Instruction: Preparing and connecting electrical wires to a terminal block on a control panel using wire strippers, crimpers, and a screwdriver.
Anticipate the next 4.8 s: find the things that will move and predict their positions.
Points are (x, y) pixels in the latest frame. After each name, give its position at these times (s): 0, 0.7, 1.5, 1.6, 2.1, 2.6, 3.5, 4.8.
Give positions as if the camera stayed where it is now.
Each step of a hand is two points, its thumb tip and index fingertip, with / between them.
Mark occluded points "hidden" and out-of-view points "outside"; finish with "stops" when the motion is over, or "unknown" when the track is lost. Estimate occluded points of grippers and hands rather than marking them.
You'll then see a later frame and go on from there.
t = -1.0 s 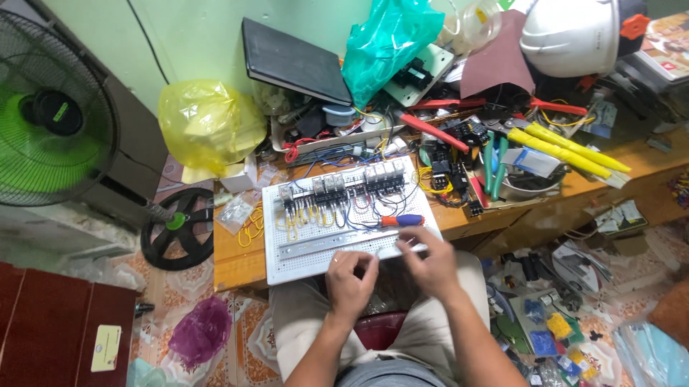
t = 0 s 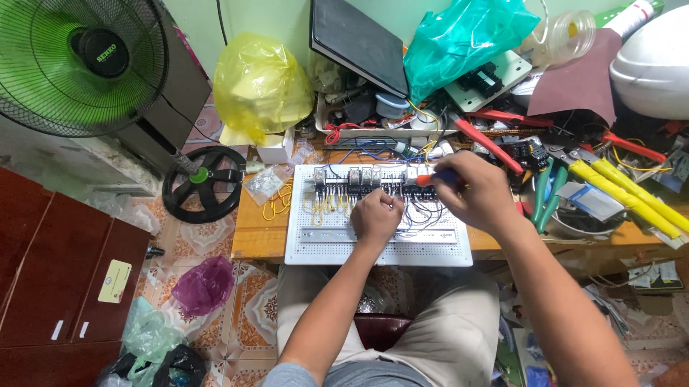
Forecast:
screwdriver with blue and orange handle: (433, 180) (401, 165) (388, 160) (389, 159) (397, 165) (396, 167) (401, 163) hidden
right hand: (435, 178)/(436, 166) (396, 175)/(396, 162) (379, 160)/(389, 163) (379, 157)/(389, 162) (394, 165)/(392, 160) (395, 168)/(391, 164) (397, 174)/(398, 154) (395, 173)/(396, 158)

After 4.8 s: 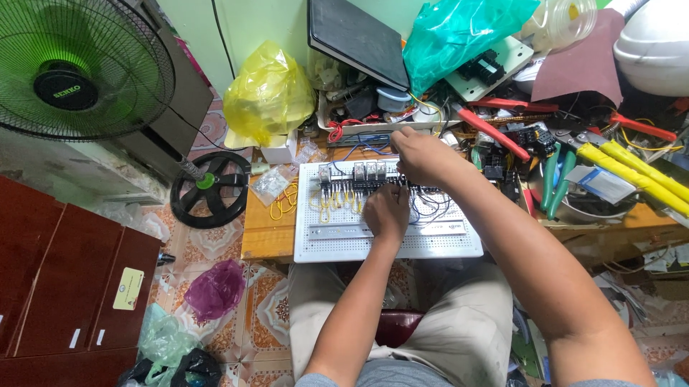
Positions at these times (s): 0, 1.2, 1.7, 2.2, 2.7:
screwdriver with blue and orange handle: hidden hidden hidden (466, 179) (441, 207)
left hand: (403, 189)/(401, 195) (400, 193)/(401, 197) (406, 195)/(406, 193) (409, 206)/(412, 197) (411, 204)/(410, 201)
right hand: (400, 166)/(400, 151) (397, 166)/(408, 152) (398, 158)/(411, 153) (452, 181)/(449, 176) (425, 204)/(424, 204)

